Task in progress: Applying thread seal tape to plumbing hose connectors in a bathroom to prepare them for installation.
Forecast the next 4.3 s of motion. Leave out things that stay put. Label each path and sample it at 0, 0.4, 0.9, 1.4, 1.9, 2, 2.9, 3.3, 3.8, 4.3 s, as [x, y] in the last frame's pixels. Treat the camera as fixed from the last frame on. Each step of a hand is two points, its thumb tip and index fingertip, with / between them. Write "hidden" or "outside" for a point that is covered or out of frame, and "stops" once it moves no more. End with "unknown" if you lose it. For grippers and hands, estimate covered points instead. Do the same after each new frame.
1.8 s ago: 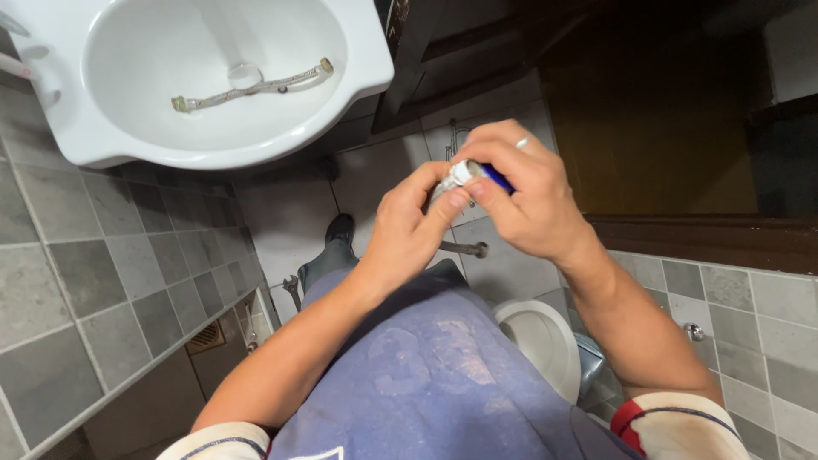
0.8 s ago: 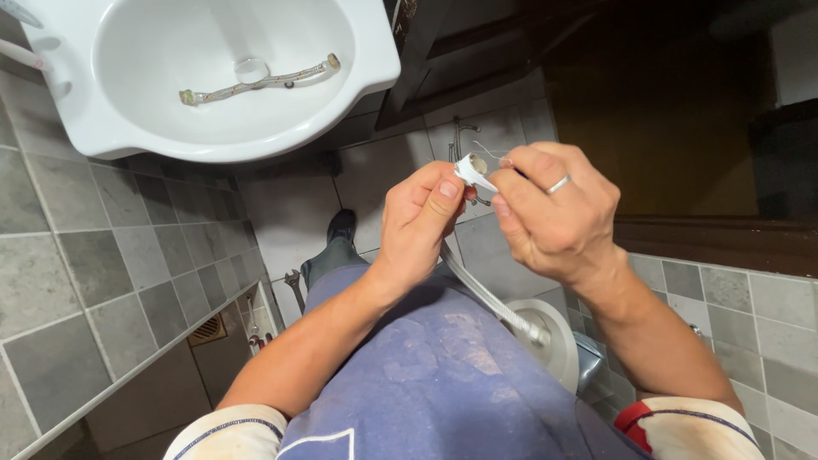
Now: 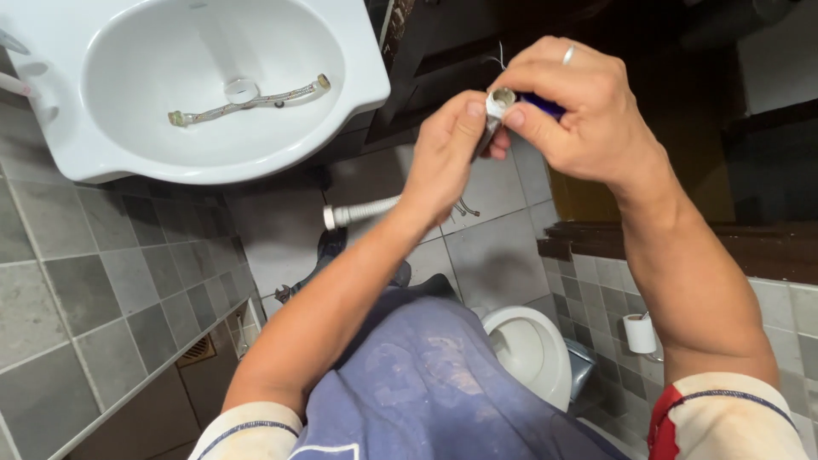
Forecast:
braided metal hose with white-taped connector: [390, 204] [421, 200] [513, 217] [484, 256] [452, 270] [453, 274] [470, 217] [486, 197] [444, 196] [450, 245]
blue roll of thread seal tape: [539, 103] [550, 209] [540, 208] [530, 208] [520, 208] [524, 211] hidden hidden [562, 215] hidden
left hand: [481, 106]/[507, 120] [492, 185]/[506, 211] [498, 205]/[508, 243] [502, 226]/[515, 265] [479, 180]/[486, 185] [473, 175]/[484, 186] [500, 92]/[513, 148] [550, 67]/[556, 121] [529, 211]/[528, 223] [463, 180]/[477, 200]
right hand: [498, 102]/[496, 96] [530, 207]/[530, 183] [555, 216]/[539, 203] [544, 238]/[501, 204] [497, 215]/[504, 182] [499, 218]/[507, 186] [530, 82]/[501, 77] [583, 67]/[565, 33] [545, 209]/[541, 192] [616, 283]/[585, 289]

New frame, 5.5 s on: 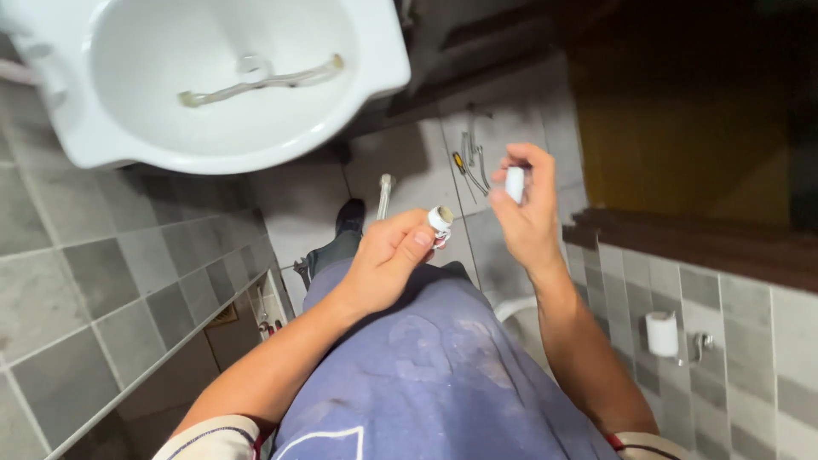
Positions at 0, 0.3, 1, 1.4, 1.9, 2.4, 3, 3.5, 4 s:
braided metal hose with white-taped connector: [382, 211] [304, 176] [289, 176] [412, 188] [459, 218] [410, 280] [330, 166] [361, 183] [388, 213]
blue roll of thread seal tape: [515, 184] [400, 72] [383, 52] [383, 52] [383, 52] [383, 52] [424, 115] [444, 180] [460, 210]
left hand: [430, 226]/[438, 249] [346, 183]/[360, 210] [353, 160]/[368, 187] [398, 188]/[419, 214] [450, 222]/[461, 252] [373, 245]/[400, 289] [374, 165]/[359, 149] [423, 193]/[399, 151] [440, 216]/[425, 189]
right hand: [494, 191]/[515, 153] [382, 96]/[389, 51] [373, 165]/[379, 158] [435, 185]/[434, 198] [453, 228]/[458, 204] [402, 134]/[407, 116] [421, 141]/[425, 91] [433, 228]/[443, 148] [444, 254]/[460, 169]

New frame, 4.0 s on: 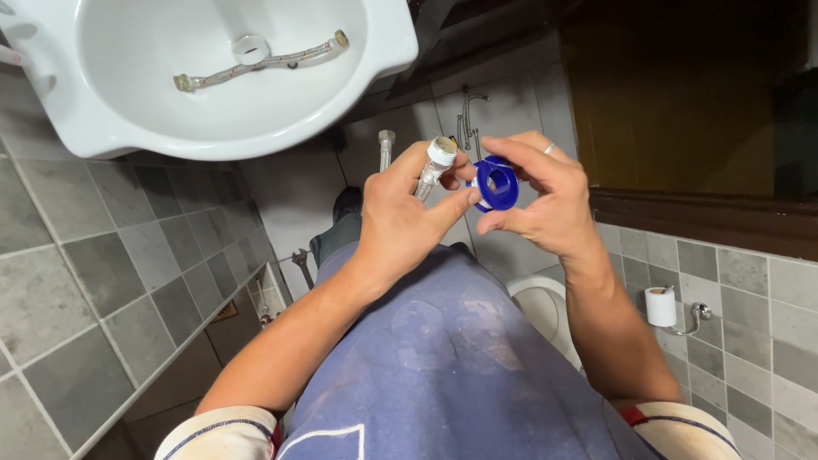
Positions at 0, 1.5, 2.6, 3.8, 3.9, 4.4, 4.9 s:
braided metal hose with white-taped connector: [423, 189] [453, 183] [357, 144] [463, 245] [476, 251] [498, 256] [460, 239]
blue roll of thread seal tape: [495, 184] [519, 198] [494, 154] [551, 193] [557, 191] [597, 180] [653, 182]
left hand: [476, 190]/[462, 162] [500, 198]/[490, 166] [435, 142]/[435, 160] [490, 167]/[483, 218] [503, 175]/[491, 230] [544, 194]/[538, 227] [597, 126]/[601, 154]
right hand: [478, 229]/[491, 142] [512, 228]/[500, 171] [463, 147]/[467, 158] [523, 189]/[524, 198] [529, 190]/[529, 196] [562, 196]/[543, 183] [617, 158]/[608, 128]

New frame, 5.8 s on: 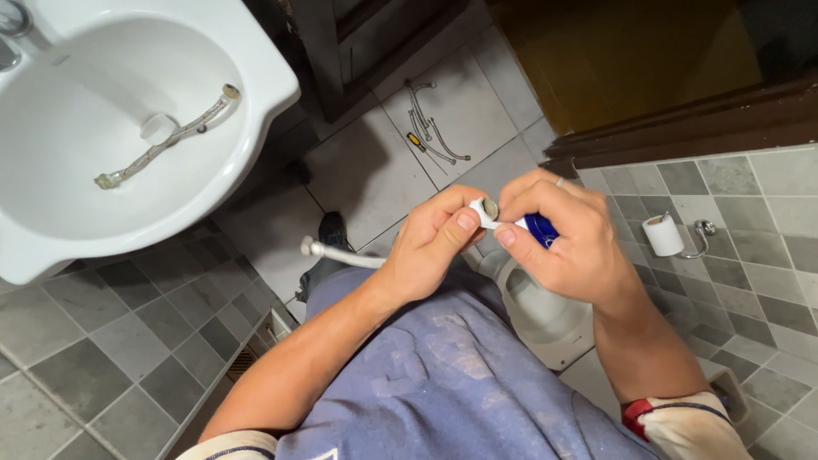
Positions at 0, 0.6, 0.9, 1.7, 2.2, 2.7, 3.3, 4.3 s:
braided metal hose with white-taped connector: [368, 262] [400, 240] [427, 208] [491, 231] [447, 265] [426, 222] [304, 234] [325, 237]
blue roll of thread seal tape: [538, 230] [570, 238] [553, 228] [537, 231] [520, 151] [509, 119] [517, 107] [531, 117]
left hand: [477, 207]/[500, 220] [508, 204]/[525, 228] [505, 208]/[506, 255] [484, 212]/[484, 267] [474, 148]/[490, 149] [440, 106]/[462, 147] [456, 128]/[487, 142] [443, 122]/[472, 140]
right hand: [499, 223]/[505, 220] [531, 214]/[536, 234] [516, 226]/[523, 203] [506, 240]/[494, 209] [482, 143]/[482, 126] [471, 121]/[469, 90] [463, 109]/[461, 77] [476, 115]/[490, 121]

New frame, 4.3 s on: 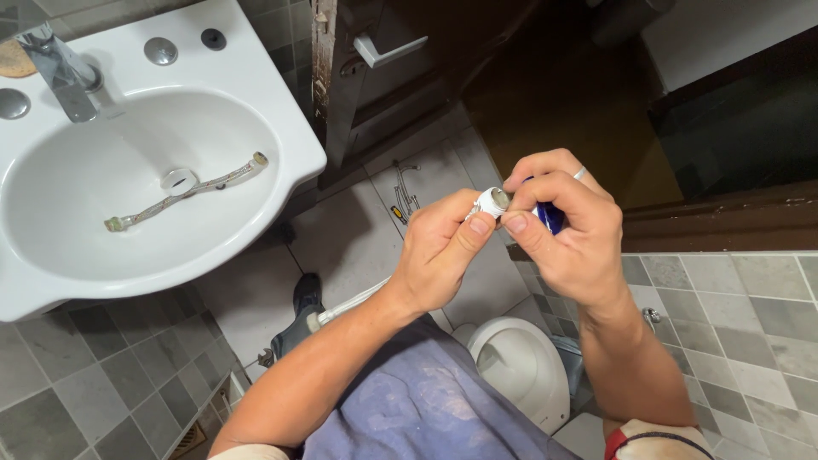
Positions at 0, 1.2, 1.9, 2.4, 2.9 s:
braided metal hose with white-taped connector: [372, 293] [369, 220] [460, 296] [409, 303] [327, 438]
blue roll of thread seal tape: [547, 216] [497, 235] [493, 301] hidden hidden
left hand: [484, 212]/[496, 227] [455, 226]/[464, 248] [457, 305]/[438, 328] [435, 318]/[408, 322] [336, 449]/[340, 430]
right hand: [508, 210]/[513, 215] [464, 235]/[467, 208] [464, 312]/[457, 271] [428, 293]/[428, 278] [488, 213]/[483, 213]

